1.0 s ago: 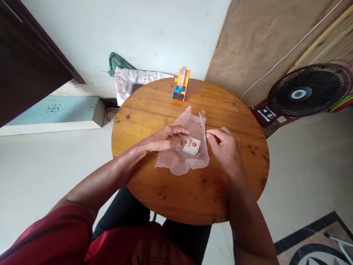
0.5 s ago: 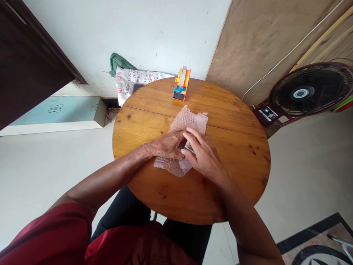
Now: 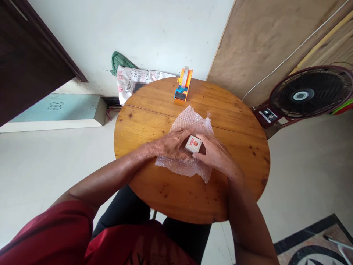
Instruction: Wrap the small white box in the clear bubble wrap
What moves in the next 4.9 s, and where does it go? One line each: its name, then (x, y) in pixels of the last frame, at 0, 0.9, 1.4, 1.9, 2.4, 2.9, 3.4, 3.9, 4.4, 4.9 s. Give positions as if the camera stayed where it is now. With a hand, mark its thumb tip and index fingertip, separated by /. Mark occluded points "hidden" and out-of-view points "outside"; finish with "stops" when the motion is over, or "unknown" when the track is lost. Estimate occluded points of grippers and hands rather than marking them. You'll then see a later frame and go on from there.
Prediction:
small white box with red logo: (193, 144) (218, 146) (231, 146) stops
left hand: (187, 160)/(197, 129) (193, 164)/(200, 141) (190, 161)/(196, 141) (189, 160)/(196, 140) (189, 161)/(197, 141) (187, 142)/(188, 130) (188, 138)/(191, 133) (187, 143)/(190, 130) (187, 143)/(186, 126) (188, 144)/(191, 129)

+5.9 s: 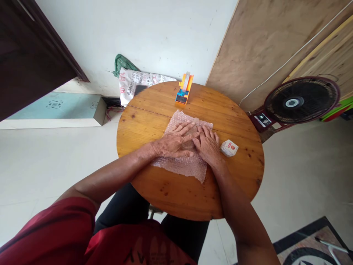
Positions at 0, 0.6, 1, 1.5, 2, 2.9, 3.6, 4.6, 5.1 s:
clear bubble wrap sheet: (185, 146) (183, 144) (187, 141) (184, 139) (187, 134) (187, 136) (186, 137) stops
left hand: (191, 155)/(196, 134) (188, 155)/(191, 132) (189, 162)/(197, 142) (188, 156)/(194, 136) (187, 160)/(194, 138) (187, 159)/(194, 139) (188, 156)/(194, 142) (188, 162)/(196, 140) (187, 162)/(195, 141)
right hand: (195, 137)/(198, 127) (189, 145)/(192, 132) (199, 139)/(199, 130) (194, 143)/(192, 133) (194, 145)/(195, 133) (197, 141)/(196, 131) (198, 138)/(200, 127) (201, 136)/(198, 129) (225, 135)/(226, 127)

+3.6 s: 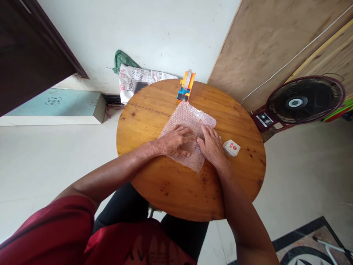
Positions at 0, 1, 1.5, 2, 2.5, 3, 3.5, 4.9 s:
small white box with red logo: (232, 148) (232, 148) (232, 148) (230, 147) (183, 147) (189, 134) (194, 137) (184, 135)
left hand: (189, 156)/(195, 142) (189, 162)/(197, 140) (188, 162)/(196, 141) (187, 161)/(196, 141) (186, 160)/(196, 142) (187, 160)/(198, 141) (178, 133)/(188, 129) (180, 128)/(185, 126)
right hand: (199, 138)/(202, 126) (202, 136)/(199, 129) (227, 135)/(229, 127) (226, 147)/(228, 144) (189, 147)/(184, 135) (191, 128)/(188, 124) (190, 140)/(192, 130) (186, 141)/(185, 129)

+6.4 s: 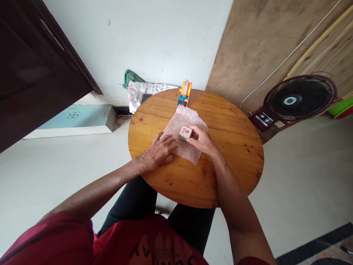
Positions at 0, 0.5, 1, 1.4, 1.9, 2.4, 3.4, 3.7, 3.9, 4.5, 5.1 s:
clear bubble wrap sheet: (184, 135) (189, 129) stops
left hand: (171, 154)/(177, 150) (183, 141)/(184, 141) (186, 136)/(187, 136) (188, 135)/(185, 136) (192, 137)/(185, 138) (191, 138)/(184, 138) (189, 137)/(185, 138) (188, 136)/(185, 137) (188, 136)/(185, 137) (190, 138)/(186, 137) (187, 135)/(184, 134)
right hand: (188, 140)/(187, 129) (187, 141)/(187, 134) (194, 136)/(192, 131) (193, 136)/(196, 138) (195, 139)/(197, 140) (196, 137)/(196, 138) (193, 136)/(197, 140) (193, 137)/(196, 140) (193, 137)/(196, 141) (194, 134)/(193, 134) (190, 139)/(187, 142)

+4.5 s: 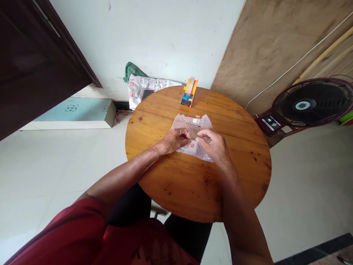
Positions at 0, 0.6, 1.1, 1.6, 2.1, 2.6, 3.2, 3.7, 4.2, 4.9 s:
left hand: (193, 143)/(189, 141) (190, 140)/(186, 138) (178, 140)/(175, 141) (183, 146)/(171, 143) (182, 142)/(178, 142) (187, 143)/(180, 146) (184, 140)/(183, 136) (186, 138)/(186, 134) (190, 143)/(195, 139) (193, 145)/(193, 146)
right hand: (197, 139)/(197, 139) (193, 143)/(189, 146) (193, 144)/(190, 147) (193, 144)/(190, 147) (193, 144)/(189, 147) (191, 144)/(189, 146) (190, 143)/(188, 146) (190, 143)/(186, 144) (191, 143)/(188, 135) (197, 138)/(196, 127)

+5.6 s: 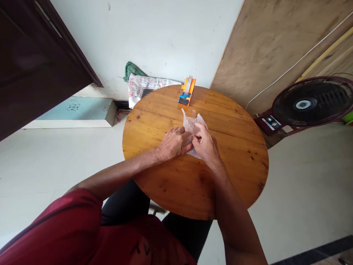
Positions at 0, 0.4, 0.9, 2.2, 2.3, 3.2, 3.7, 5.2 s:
left hand: (193, 143)/(190, 137) (192, 144)/(194, 137) (192, 145)/(197, 134) (192, 145)/(196, 137) (192, 145)/(195, 137) (191, 145)/(195, 137) (193, 145)/(195, 138) (192, 142)/(197, 127)
right hand: (195, 137)/(193, 125) (197, 135)/(195, 127) (191, 128)/(194, 126) (193, 121)/(197, 124) (197, 118)/(200, 121) (197, 149)/(200, 149) (199, 147)/(204, 150) (191, 150)/(193, 126)

